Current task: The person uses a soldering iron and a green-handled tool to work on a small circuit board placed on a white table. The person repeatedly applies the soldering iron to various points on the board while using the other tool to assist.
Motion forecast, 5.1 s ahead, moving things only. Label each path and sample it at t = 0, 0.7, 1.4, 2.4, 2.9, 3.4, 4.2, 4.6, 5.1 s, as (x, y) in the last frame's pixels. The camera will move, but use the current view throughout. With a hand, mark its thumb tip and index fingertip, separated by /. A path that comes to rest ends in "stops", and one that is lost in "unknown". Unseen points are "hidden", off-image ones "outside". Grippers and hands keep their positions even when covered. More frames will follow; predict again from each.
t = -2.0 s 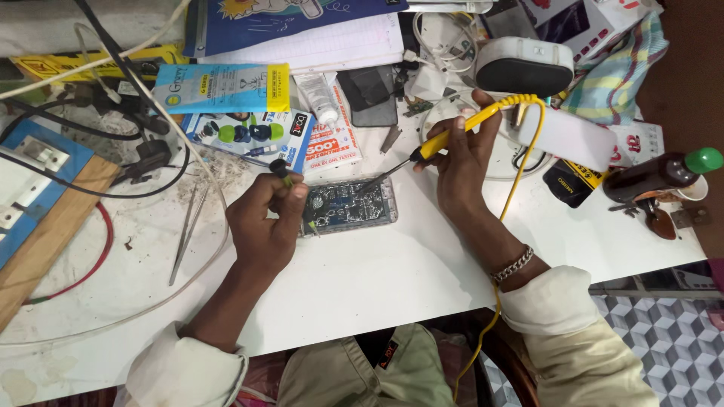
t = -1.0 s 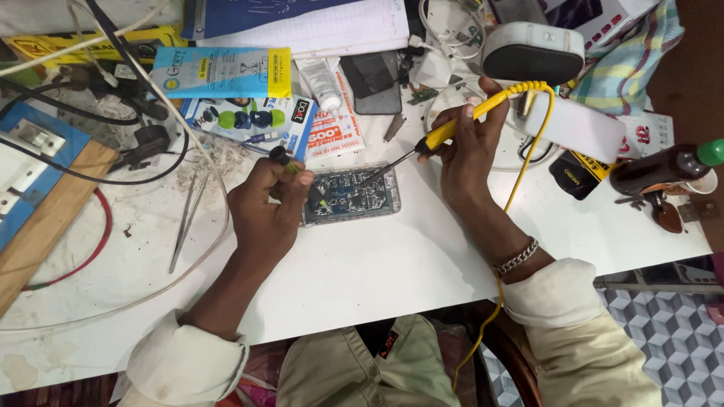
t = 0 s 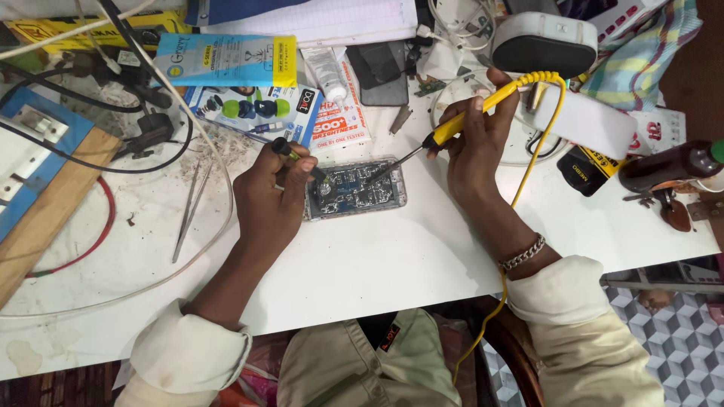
yellow soldering iron: (460, 122) (474, 120) (477, 119) (499, 124) (477, 120) (473, 123) (490, 119) (475, 127) (468, 131)
left hand: (311, 159)/(305, 155) (311, 158)/(305, 158) (314, 160)/(311, 161) (306, 161)/(306, 162) (312, 164)/(311, 164) (313, 163)/(311, 164) (297, 163)/(297, 155) stops
right hand: (479, 95)/(491, 69) (504, 92)/(512, 67) (504, 89)/(507, 66) (541, 84)/(521, 66) (512, 86)/(507, 65) (509, 90)/(506, 67) (527, 88)/(512, 72) (506, 93)/(497, 75) (496, 96)/(489, 79)

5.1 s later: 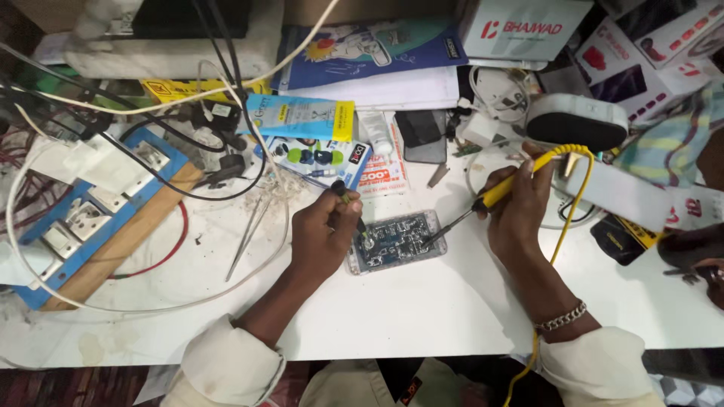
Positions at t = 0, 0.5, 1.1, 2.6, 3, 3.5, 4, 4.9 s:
yellow soldering iron: (505, 189) (502, 187) (506, 189) (498, 194) (524, 183) (542, 202) (512, 186) (508, 183)
green and black screwdriver: (350, 206) (350, 204) (354, 207) (354, 206) (344, 206) (336, 218) (340, 209) (355, 212)
left hand: (357, 204)/(354, 202) (356, 202)/(354, 197) (361, 204)/(357, 207) (368, 213)/(363, 206) (359, 210)/(355, 201) (350, 206)/(354, 200) (356, 212)/(350, 196) (369, 219)/(367, 209)
right hand: (531, 160)/(524, 146) (529, 160)/(524, 145) (536, 159)/(530, 145) (519, 164)/(517, 149) (566, 163)/(563, 144) (524, 213)/(575, 194) (541, 166)/(553, 144) (527, 164)/(537, 142)

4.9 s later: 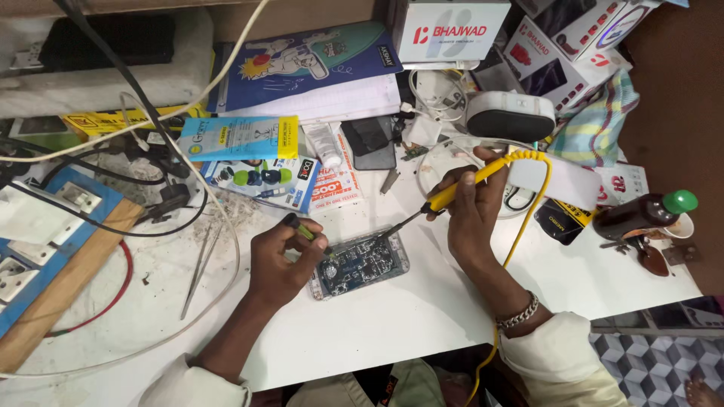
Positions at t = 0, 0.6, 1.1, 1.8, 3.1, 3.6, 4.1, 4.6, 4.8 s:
green and black screwdriver: (308, 235) (305, 229) (302, 231) (302, 230) (310, 232) (307, 226) (304, 220) (314, 236) (314, 238)
left hand: (323, 241)/(319, 230) (318, 231)/(312, 225) (314, 229)/(309, 224) (314, 230)/(310, 224) (319, 232)/(318, 234) (313, 225)/(299, 192) (306, 223)/(307, 212) (307, 225)/(317, 225) (308, 228)/(314, 210)
right hand: (470, 172)/(477, 150) (474, 171)/(475, 152) (474, 172)/(478, 151) (472, 171)/(471, 151) (464, 173)/(463, 155) (470, 172)/(467, 154) stops

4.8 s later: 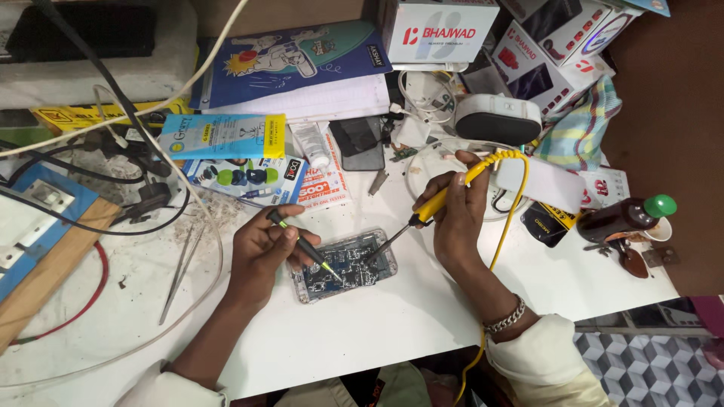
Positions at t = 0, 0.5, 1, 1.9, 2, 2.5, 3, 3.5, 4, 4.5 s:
green and black screwdriver: (300, 241) (295, 238) (278, 227) (289, 229) (289, 228) (288, 227) (292, 230) (295, 234) (306, 239) (303, 236)
left hand: (294, 230)/(300, 212) (294, 229)/(289, 197) (275, 219)/(271, 194) (281, 223)/(265, 187) (281, 222)/(267, 190) (275, 222)/(262, 197) (280, 224)/(263, 204) (289, 229)/(270, 206) (303, 237)/(288, 211) (301, 234)/(285, 210)

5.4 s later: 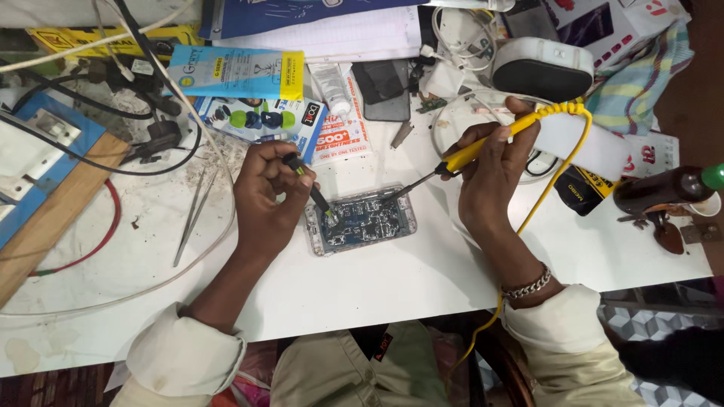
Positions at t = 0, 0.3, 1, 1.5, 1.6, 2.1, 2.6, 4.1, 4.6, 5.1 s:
yellow soldering iron: (473, 151) (471, 152) (466, 172) (461, 176) (461, 175) (461, 168) (466, 174) (466, 168) (456, 171) (457, 175)
left hand: (309, 176)/(293, 150) (315, 180)/(298, 153) (314, 180)/(295, 152) (317, 178)/(299, 149) (317, 178)/(300, 149) (317, 173)/(301, 141) (309, 168)/(292, 140) (312, 172)/(287, 132) (317, 174)/(294, 132) (315, 173)/(289, 128)
right hand: (507, 127)/(509, 103) (500, 126)/(510, 102) (485, 154)/(499, 136) (464, 164)/(494, 141) (466, 163)/(496, 138) (433, 168)/(486, 126) (442, 171)/(489, 133) (450, 164)/(492, 126) (442, 168)/(482, 132) (442, 172)/(483, 136)

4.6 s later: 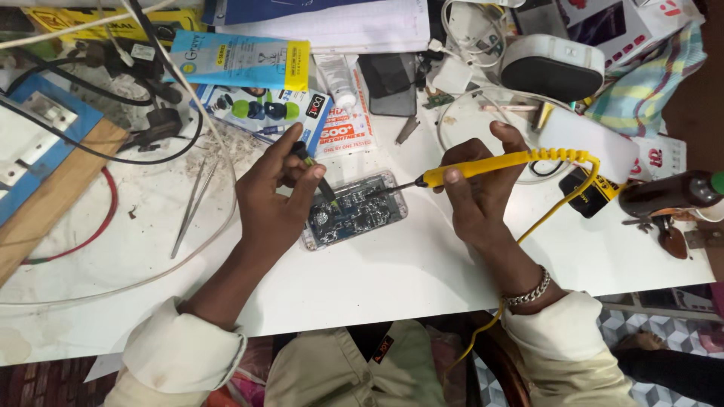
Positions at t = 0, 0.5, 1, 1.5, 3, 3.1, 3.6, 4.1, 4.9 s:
left hand: (320, 170)/(297, 126) (318, 169)/(292, 123) (315, 167)/(295, 122) (318, 173)/(302, 128) (311, 166)/(300, 141) (313, 169)/(303, 143) (315, 170)/(305, 146) stops
right hand: (448, 168)/(492, 131) (448, 171)/(493, 136) (452, 165)/(497, 133) (452, 168)/(497, 135) (465, 159)/(504, 124) (465, 159)/(504, 123) (469, 158)/(508, 120) (472, 158)/(510, 125) (470, 159)/(509, 127)

